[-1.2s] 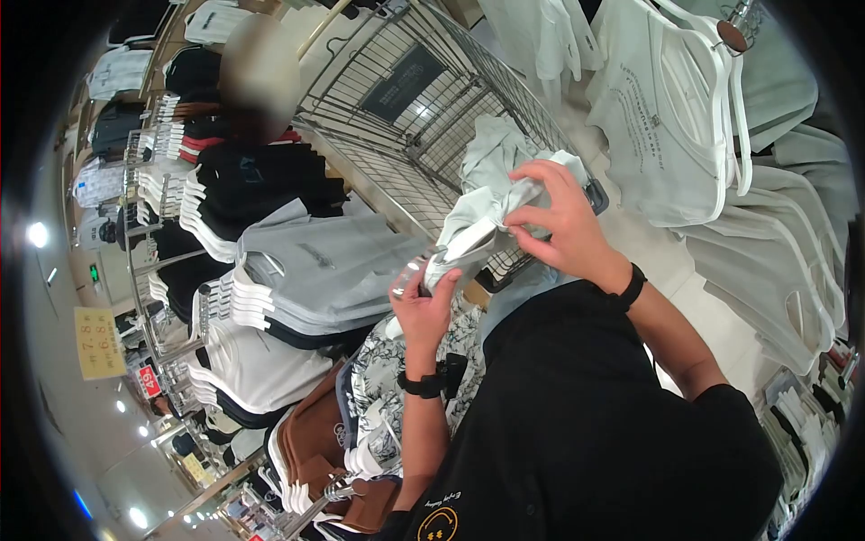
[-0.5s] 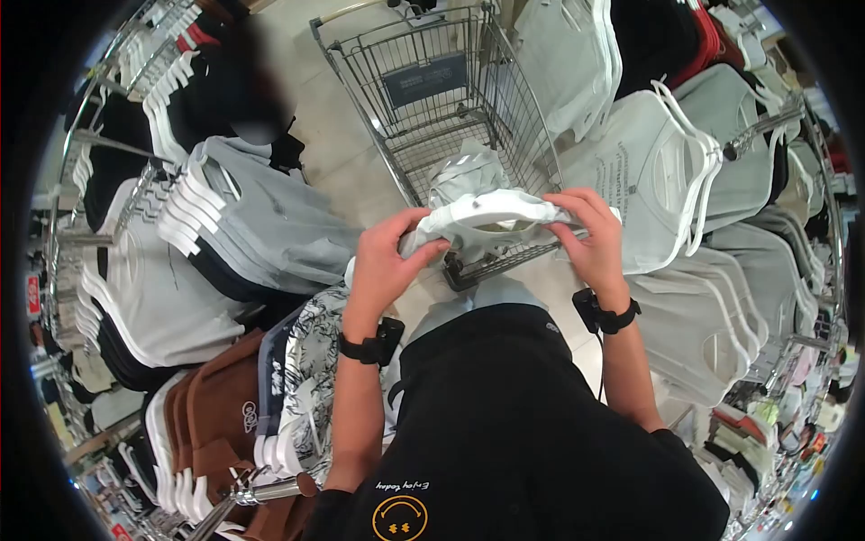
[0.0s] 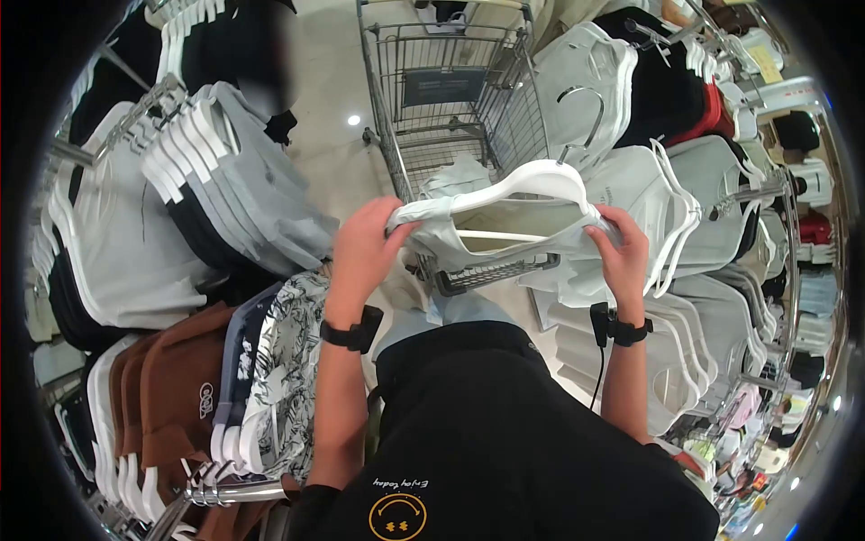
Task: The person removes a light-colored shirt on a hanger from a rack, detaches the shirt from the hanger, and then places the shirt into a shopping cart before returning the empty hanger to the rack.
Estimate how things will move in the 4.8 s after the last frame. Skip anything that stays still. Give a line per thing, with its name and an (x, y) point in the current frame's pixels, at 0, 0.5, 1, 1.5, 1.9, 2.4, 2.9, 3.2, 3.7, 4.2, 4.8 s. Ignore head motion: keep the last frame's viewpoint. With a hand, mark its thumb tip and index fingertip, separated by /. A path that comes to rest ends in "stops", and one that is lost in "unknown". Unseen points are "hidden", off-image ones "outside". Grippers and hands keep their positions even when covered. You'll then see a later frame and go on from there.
pale green T-shirt: (503, 243) (499, 226) (513, 237) (520, 256) (499, 244) (502, 246) (484, 255) (482, 257) (499, 263) (504, 250) (509, 242)
white plastic hanger: (534, 183) (504, 158) (487, 163) (475, 185) (469, 173) (451, 182) (479, 194) (493, 187) (502, 194) (477, 177) (535, 172)
left hand: (415, 218)/(403, 211) (416, 216)/(395, 214) (406, 238)/(390, 233) (396, 252)/(383, 245) (390, 248)/(375, 241) (373, 257)/(362, 248) (391, 253)/(376, 244) (410, 249)/(396, 241) (443, 238)/(433, 220) (421, 231)/(409, 216) (441, 218)/(422, 188)
right hand: (592, 225)/(597, 205) (608, 218)/(615, 206) (620, 225)/(620, 228) (644, 242)/(656, 239) (586, 233)/(591, 215) (623, 213)/(618, 214) (581, 232)/(585, 207) (569, 236)/(577, 222) (573, 241)/(582, 230) (608, 235)/(612, 230) (599, 234)/(604, 229)

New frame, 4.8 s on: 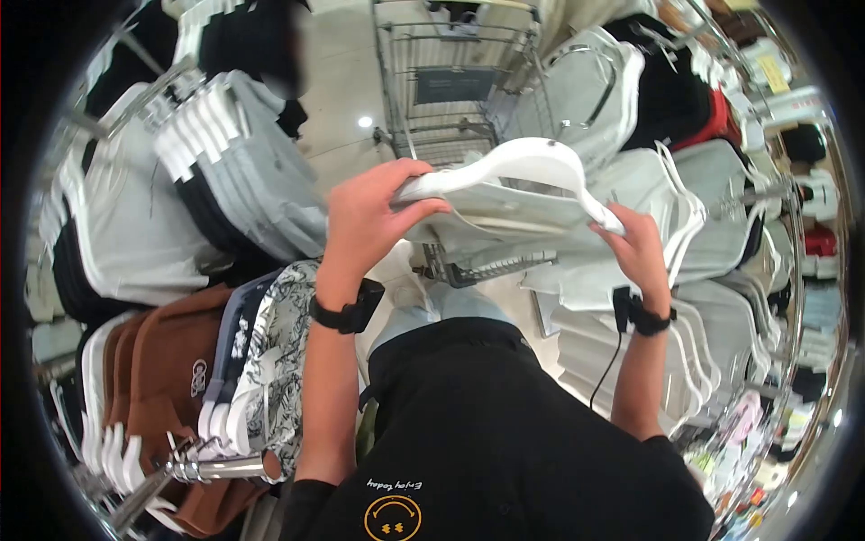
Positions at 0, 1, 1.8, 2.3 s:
pale green T-shirt: (507, 230) (529, 156) (606, 178) (690, 302)
white plastic hanger: (534, 161) (718, 77) (826, 209) (804, 396)
left hand: (439, 202)/(422, 172) (310, 178)/(315, 173) (463, 201)/(430, 177) (592, 366)/(591, 359)
right hand: (599, 228)/(605, 223) (727, 189)/(725, 189) (768, 278)/(761, 272) (749, 426)/(744, 421)

